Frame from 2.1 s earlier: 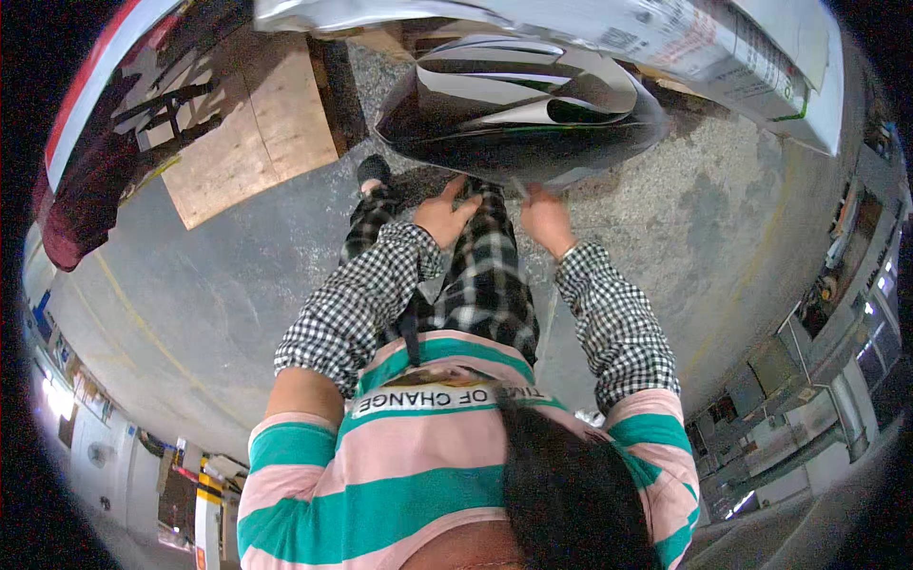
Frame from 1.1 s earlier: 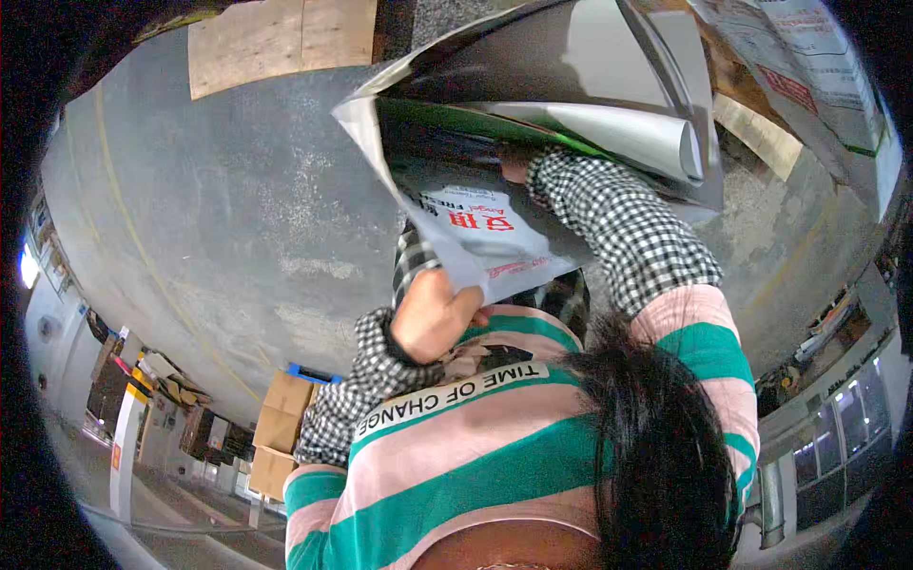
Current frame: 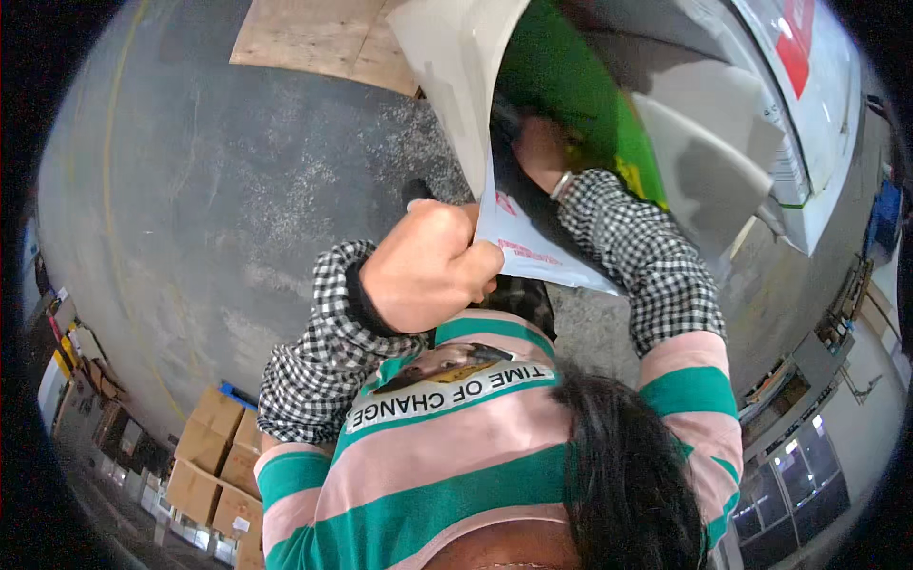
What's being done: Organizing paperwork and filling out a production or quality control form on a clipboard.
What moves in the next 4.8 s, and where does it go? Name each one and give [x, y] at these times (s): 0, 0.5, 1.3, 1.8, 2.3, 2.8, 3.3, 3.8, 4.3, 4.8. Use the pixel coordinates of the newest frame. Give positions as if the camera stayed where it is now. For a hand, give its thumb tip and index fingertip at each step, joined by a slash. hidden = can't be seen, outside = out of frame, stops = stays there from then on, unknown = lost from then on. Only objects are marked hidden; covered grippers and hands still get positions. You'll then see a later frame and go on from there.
folded bundle of large printed sheets: [578, 135] [635, 211] [565, 148] [643, 148] stops
printed paper form with QR code: hidden hidden [722, 144] [748, 62] [783, 164] [824, 186] [849, 246] [867, 268] [807, 208] [810, 170]
left hand: [488, 251]/[489, 265] [447, 292]/[449, 296] [470, 153]/[464, 151] [506, 123]/[510, 119] [466, 88]/[471, 105] [788, 11]/[782, 35] [656, 48]/[648, 35] [667, 17]/[661, 19] [648, 20]/[642, 15] [428, 92]/[419, 98]
right hand: [520, 136]/[520, 126] [457, 137]/[458, 134] [756, 195]/[754, 197] [821, 147]/[810, 150] [841, 205]/[839, 207] [861, 222]/[858, 234] [870, 250]/[863, 260] [870, 253]/[866, 257] [857, 243]/[849, 248] [884, 196]/[877, 193]

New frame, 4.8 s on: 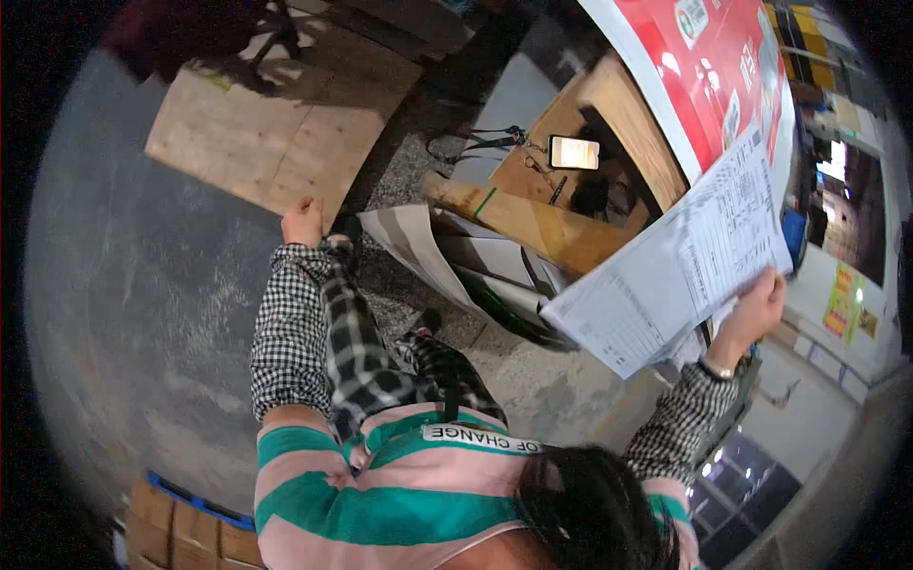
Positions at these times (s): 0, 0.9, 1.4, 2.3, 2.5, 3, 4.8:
printed paper form with QR code: [685, 264] hidden hidden [674, 374] [665, 337] [659, 316] [617, 402]
wooden clipboard with forms: hidden hidden hidden [365, 275] [370, 282] [359, 258] [724, 262]
left hand: [316, 202]/[307, 205] outside unknown
right hand: [767, 272]/[759, 269] [752, 330]/[764, 332] [765, 302]/[767, 309] [762, 270]/[761, 267] [755, 263]/[756, 260] [740, 253]/[743, 249] [642, 433]/[635, 433]

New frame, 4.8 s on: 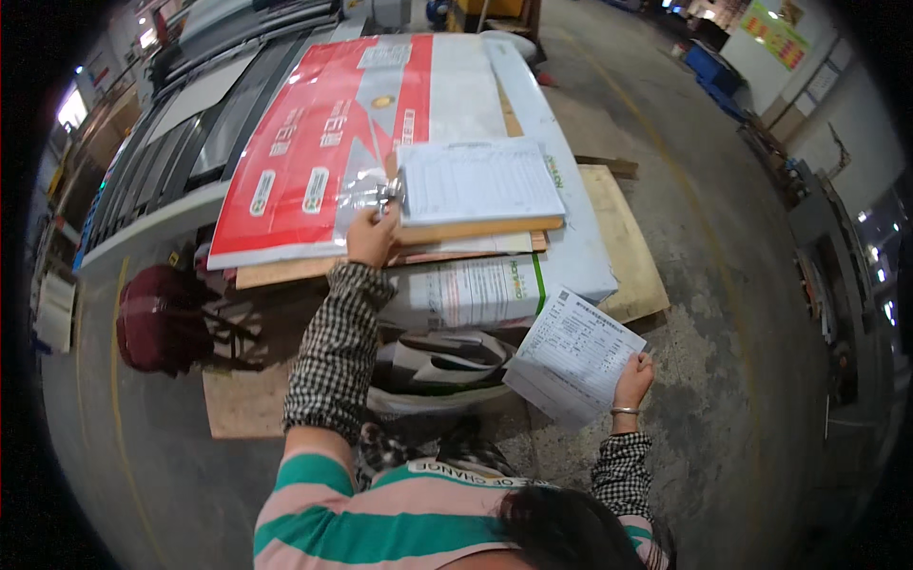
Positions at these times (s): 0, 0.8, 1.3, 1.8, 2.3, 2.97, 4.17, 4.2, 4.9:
printed paper form with QR code: [573, 356] [569, 364] [558, 353] [558, 322] [562, 323] [477, 273] [461, 247] stops
clear pen: [649, 359] [649, 341] [659, 325] [651, 287] [612, 258] [554, 219] [515, 174] [510, 172] [468, 183]
left hand: [400, 216]/[393, 223] [414, 261]/[401, 238] [426, 271]/[420, 251] [411, 283]/[410, 265] [397, 281]/[397, 270] [439, 271]/[440, 242] [449, 266]/[447, 236] stops
right hand: [633, 355]/[631, 361] [631, 334]/[625, 341] [637, 319]/[632, 325] [632, 286]/[628, 293] [630, 284]/[625, 291] [544, 215]/[547, 214] [510, 161]/[503, 167] [502, 162]/[496, 168] [449, 182]/[454, 184]

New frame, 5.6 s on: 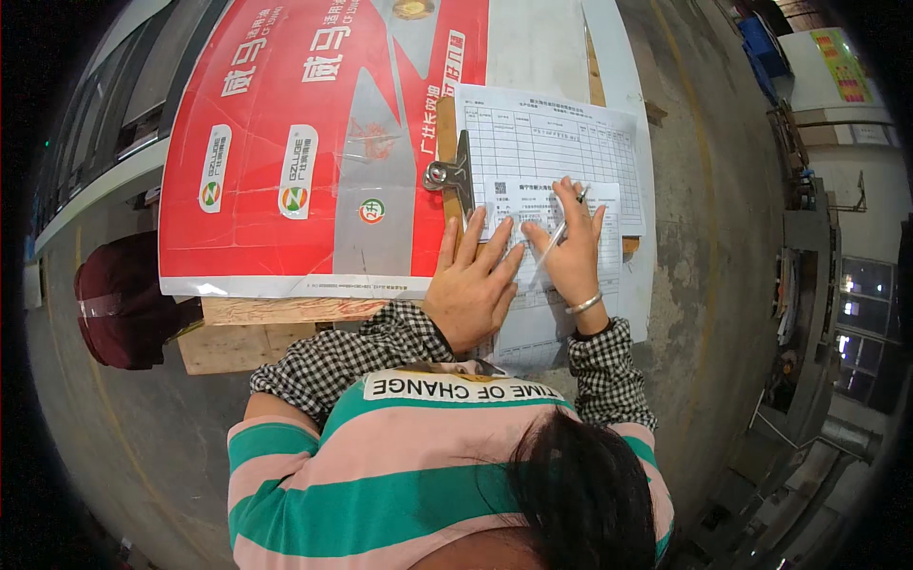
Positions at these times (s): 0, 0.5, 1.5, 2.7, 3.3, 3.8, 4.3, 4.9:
clear pen: [561, 228] [556, 217] [535, 124] [539, 133] [568, 126] [544, 127] stops
left hand: [510, 288]/[519, 249] [511, 294]/[518, 252] [512, 298]/[520, 255] [512, 303]/[519, 259] [515, 302]/[521, 259] [519, 306]/[525, 263] stops
right hand: [526, 228]/[556, 186] [521, 215]/[554, 176] [507, 117]/[512, 122] [504, 123]/[511, 131] [534, 115]/[540, 120] [507, 120]/[515, 128] stops

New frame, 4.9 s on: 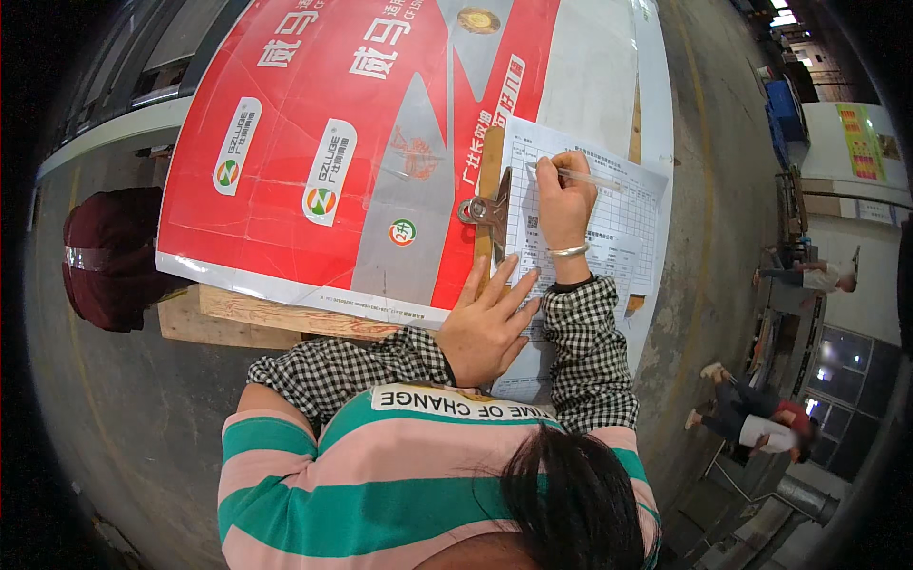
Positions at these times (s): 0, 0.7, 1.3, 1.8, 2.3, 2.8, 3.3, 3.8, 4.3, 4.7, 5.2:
clear pen: [576, 175] [576, 178] [579, 178] [578, 181] [583, 182] [584, 183] [584, 184] [585, 185] [585, 185] [590, 188] [660, 241]
right hand: [542, 160]/[547, 170] [546, 163]/[549, 173] [545, 163]/[548, 175] [547, 166]/[551, 176] [551, 166]/[553, 176] [552, 168]/[554, 178] [553, 168]/[556, 178] [556, 170]/[559, 182] [554, 168]/[557, 179] [558, 168]/[560, 179] [647, 212]/[638, 215]

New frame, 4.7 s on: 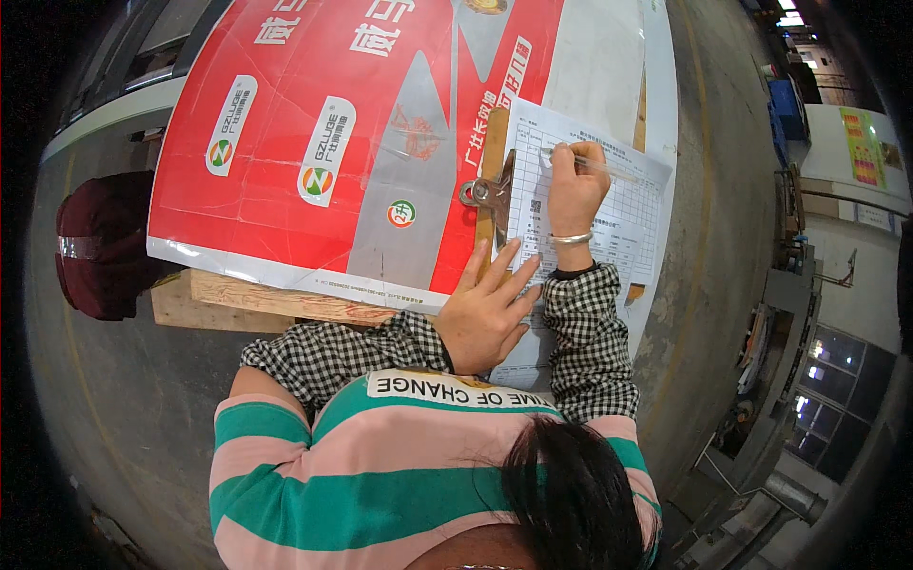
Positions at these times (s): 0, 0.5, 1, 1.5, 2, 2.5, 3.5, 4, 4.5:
clear pen: [593, 165] [664, 221] [611, 218] [586, 200] [570, 197] stops
right hand: [561, 145]/[563, 157] [650, 191]/[642, 194] [591, 198]/[589, 196] [554, 183]/[554, 180] [539, 180]/[542, 185] stops

